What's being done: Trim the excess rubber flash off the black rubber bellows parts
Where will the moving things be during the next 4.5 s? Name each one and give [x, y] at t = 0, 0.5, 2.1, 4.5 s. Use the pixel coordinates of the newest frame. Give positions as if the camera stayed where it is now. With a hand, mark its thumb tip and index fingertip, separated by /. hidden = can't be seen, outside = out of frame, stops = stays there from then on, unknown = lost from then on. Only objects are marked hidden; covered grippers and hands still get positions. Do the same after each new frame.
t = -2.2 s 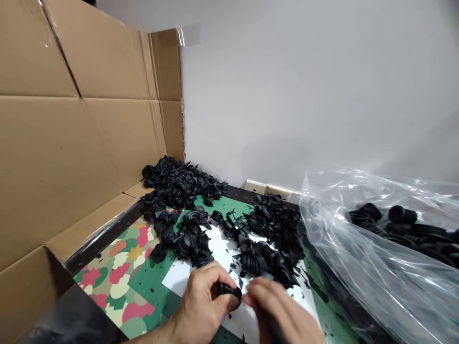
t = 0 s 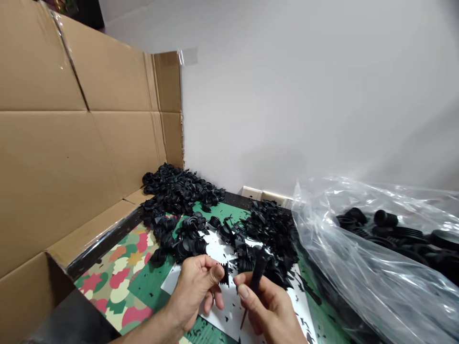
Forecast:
black rubber bellows: [223, 274] [231, 278] [225, 281] [223, 284]
black-handled trimming tool: [254, 282] [257, 281] [300, 287] [280, 284]
left hand: [226, 263]/[221, 274] [238, 302]/[236, 263] [228, 289]/[233, 280] [228, 293]/[232, 282]
right hand: [238, 281]/[235, 286] [241, 279]/[238, 290] [267, 282]/[263, 274] [257, 281]/[253, 285]

